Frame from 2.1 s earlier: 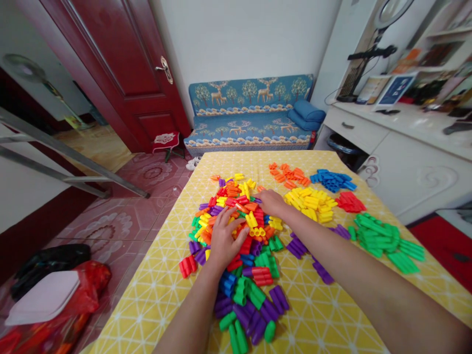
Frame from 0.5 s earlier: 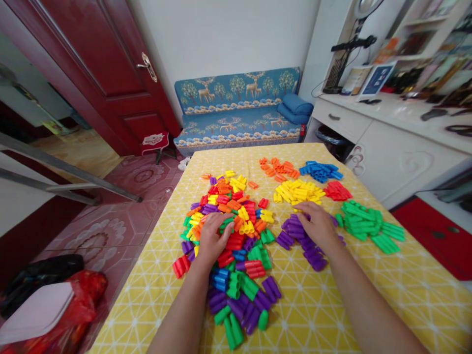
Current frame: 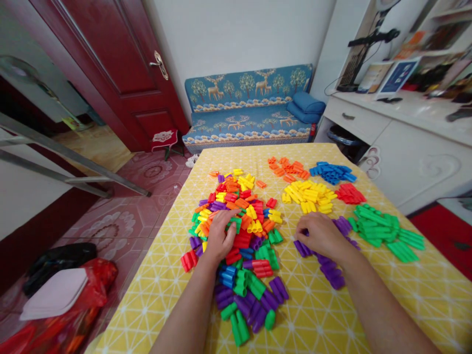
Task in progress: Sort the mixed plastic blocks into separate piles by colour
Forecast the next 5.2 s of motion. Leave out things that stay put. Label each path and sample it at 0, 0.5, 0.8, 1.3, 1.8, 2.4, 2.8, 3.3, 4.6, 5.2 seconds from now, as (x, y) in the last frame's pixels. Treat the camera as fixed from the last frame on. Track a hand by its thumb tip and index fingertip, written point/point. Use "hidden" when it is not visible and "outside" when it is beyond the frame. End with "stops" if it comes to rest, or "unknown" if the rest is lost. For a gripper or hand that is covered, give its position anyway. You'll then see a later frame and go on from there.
green tube block: (235, 223) (243, 225) (254, 221) (350, 204) (342, 211) stops
yellow tube block: (251, 212) (251, 212) (251, 212) (251, 212) (251, 212) (250, 215) (247, 223) hidden hidden hidden
yellow tube block: (275, 215) (275, 215) (275, 215) (275, 215) (275, 215) (275, 215) (275, 215) (275, 215) (281, 205) hidden
left hand: (235, 223)/(240, 212) (243, 228)/(246, 217) (240, 226)/(245, 215) (240, 224)/(245, 215) (241, 224)/(247, 221) (246, 229)/(246, 215) (247, 229)/(248, 217) (245, 226)/(248, 219) stops
right hand: (298, 231)/(299, 236) (244, 230)/(239, 221) (256, 222)/(252, 217) (347, 201)/(348, 199) (301, 208)/(295, 206) (252, 222)/(249, 216) (247, 225)/(248, 220) (299, 194)/(303, 197) (285, 197)/(281, 206) (261, 221)/(254, 206)

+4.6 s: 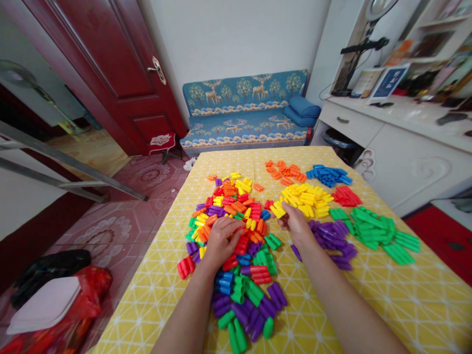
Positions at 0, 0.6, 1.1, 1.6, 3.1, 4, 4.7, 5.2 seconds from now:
small yellow tube blocks: (251, 224) (251, 224) (250, 224) (255, 218) (274, 198) hidden hidden hidden
left hand: (243, 230)/(247, 226) (242, 230)/(247, 227) (241, 230)/(246, 222) (241, 230)/(241, 216) (239, 229)/(241, 216) (249, 210)/(257, 196) (243, 203)/(256, 201) (244, 212)/(257, 198)
right hand: (282, 201)/(278, 210) (258, 225)/(252, 210) (254, 227)/(241, 220) (246, 220)/(244, 217) (276, 201)/(278, 201) (265, 212)/(263, 210) (264, 213)/(263, 211) (259, 215)/(262, 203)

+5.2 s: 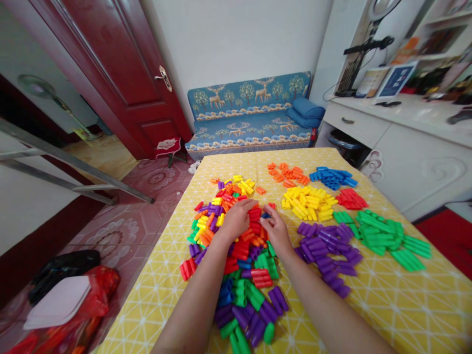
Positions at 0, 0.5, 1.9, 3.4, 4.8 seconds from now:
left hand: (245, 214)/(259, 201) (247, 212)/(255, 203) (249, 214)/(252, 204) (250, 212)/(252, 208) (247, 212)/(250, 208)
right hand: (260, 218)/(264, 206) (261, 219)/(260, 212) (257, 222)/(257, 209) (286, 171)/(287, 166) (276, 175)/(278, 170)

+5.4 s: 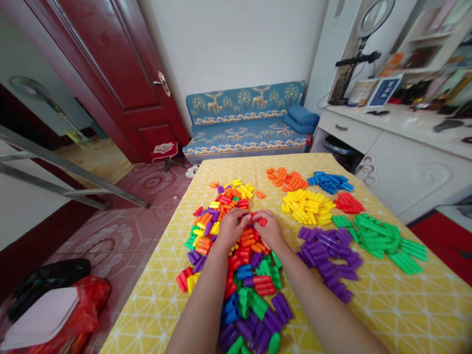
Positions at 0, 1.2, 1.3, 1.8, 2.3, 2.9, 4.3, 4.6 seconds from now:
right hand: (256, 222)/(252, 220) (258, 221)/(257, 210) (254, 223)/(252, 212) (253, 221)/(251, 218) (258, 217)/(257, 215) (260, 215)/(259, 212) unknown

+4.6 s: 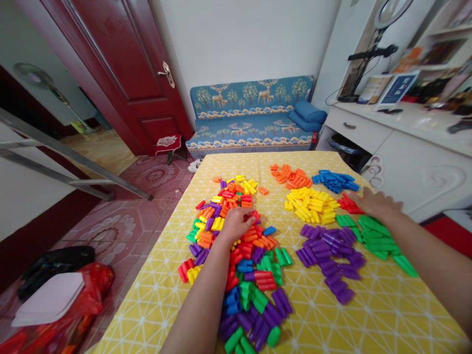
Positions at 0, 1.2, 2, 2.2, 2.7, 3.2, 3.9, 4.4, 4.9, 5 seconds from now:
orange tube block: (250, 235) (252, 230) (257, 213) (259, 216) (273, 204) (298, 172) hidden hidden hidden hidden
left hand: (253, 218)/(256, 213) (252, 236)/(255, 224) (256, 218)/(255, 211) (256, 212)/(257, 216) (260, 227)/(261, 224) stops
right hand: (342, 187)/(354, 189) (266, 218)/(264, 214) (255, 221)/(256, 213) (257, 219)/(256, 221) (273, 205)/(274, 201) (297, 176)/(295, 170) (271, 187)/(268, 178) (271, 229)/(260, 223) (267, 231)/(260, 226) (267, 231)/(260, 227)

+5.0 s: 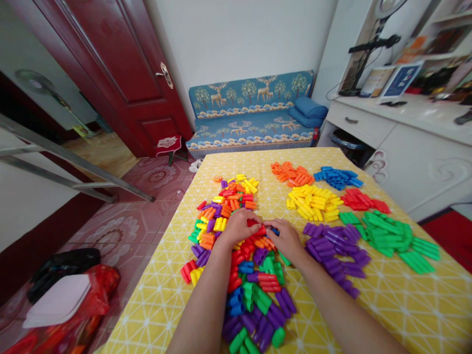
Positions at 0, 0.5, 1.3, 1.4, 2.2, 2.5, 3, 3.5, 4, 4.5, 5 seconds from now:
red tube block: (249, 198) (249, 198) (249, 198) (249, 198) (249, 198) (249, 198) (249, 198) (249, 198) (247, 204) (246, 213) (253, 214)
left hand: (259, 225)/(261, 225) (259, 225)/(262, 225) (259, 225)/(261, 225) (259, 225)/(261, 225) (259, 225)/(261, 225) (259, 225)/(261, 226) (248, 207)/(248, 201) (242, 210)/(245, 198) (243, 210)/(236, 197) (246, 210)/(247, 206) (254, 217)/(250, 204)
right hand: (269, 230)/(262, 226) (269, 230)/(262, 227) (268, 230)/(263, 227) (268, 230)/(263, 227) (268, 230)/(263, 227) (268, 229)/(262, 227) (263, 232)/(260, 218) (255, 215)/(252, 200) (248, 212)/(245, 198) (254, 220)/(251, 207) (254, 223)/(252, 205)

